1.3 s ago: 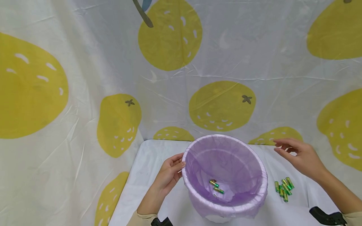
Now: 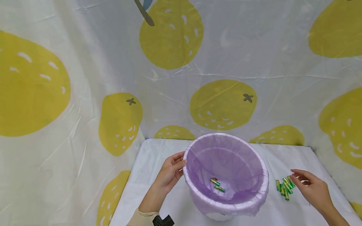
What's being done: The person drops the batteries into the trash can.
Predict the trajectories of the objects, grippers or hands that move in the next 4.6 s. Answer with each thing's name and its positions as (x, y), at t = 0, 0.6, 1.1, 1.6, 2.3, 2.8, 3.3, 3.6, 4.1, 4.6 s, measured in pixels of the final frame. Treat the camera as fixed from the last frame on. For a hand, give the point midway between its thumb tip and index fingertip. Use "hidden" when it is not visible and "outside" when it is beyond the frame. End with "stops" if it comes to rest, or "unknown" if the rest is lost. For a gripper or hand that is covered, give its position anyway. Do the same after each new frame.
green and gold battery: (287, 195) (287, 195) (287, 195) (288, 194) (292, 194) (293, 194) (295, 193) (296, 189) (294, 180) (291, 172)
right hand: (296, 175) (295, 194) (293, 201) (297, 200) (302, 199) (301, 198) (303, 195) (303, 192) (302, 181) (299, 173)

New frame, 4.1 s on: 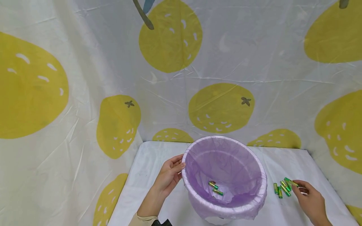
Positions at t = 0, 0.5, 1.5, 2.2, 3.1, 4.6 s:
green and gold battery: (292, 183) (289, 175) (285, 162) (274, 151) (253, 142) hidden
right hand: (299, 184) (297, 176) (291, 163) (282, 154) (261, 146) (244, 143)

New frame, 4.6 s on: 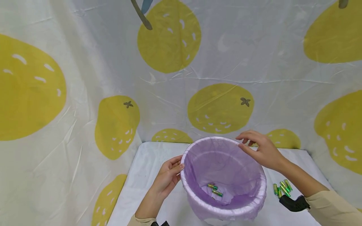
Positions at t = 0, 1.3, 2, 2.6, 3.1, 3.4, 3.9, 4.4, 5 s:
right hand: (243, 144) (266, 152) (278, 154) (287, 160) (291, 170) (290, 176) (290, 183) (289, 190) (289, 195)

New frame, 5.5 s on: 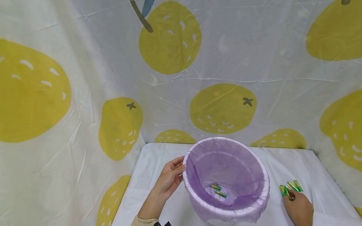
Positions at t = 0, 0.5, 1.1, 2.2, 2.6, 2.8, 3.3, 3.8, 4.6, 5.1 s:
green and gold battery: (287, 192) (290, 193) (294, 191) (285, 170) (281, 164) (279, 161) (276, 154) (262, 145) (228, 156) (219, 183)
right hand: (295, 197) (296, 197) (301, 192) (290, 172) (286, 165) (285, 163) (283, 156) (267, 148) (240, 142) (246, 144)

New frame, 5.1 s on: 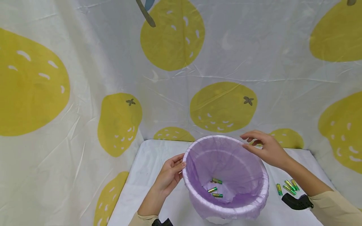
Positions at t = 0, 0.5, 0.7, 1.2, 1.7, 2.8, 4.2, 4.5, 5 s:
right hand: (246, 143) (256, 146) (262, 146) (270, 148) (279, 151) (291, 164) (286, 191) stops

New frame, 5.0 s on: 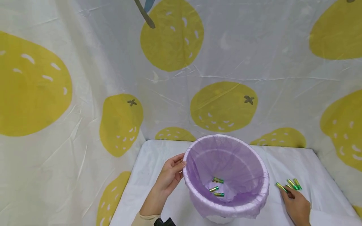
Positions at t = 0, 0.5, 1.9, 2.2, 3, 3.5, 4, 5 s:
green and gold battery: (281, 187) (285, 187) (286, 178) (285, 175) (284, 162) (283, 157) (274, 150) (240, 142)
right hand: (290, 191) (293, 189) (292, 180) (291, 177) (291, 165) (289, 159) (280, 153) (246, 144)

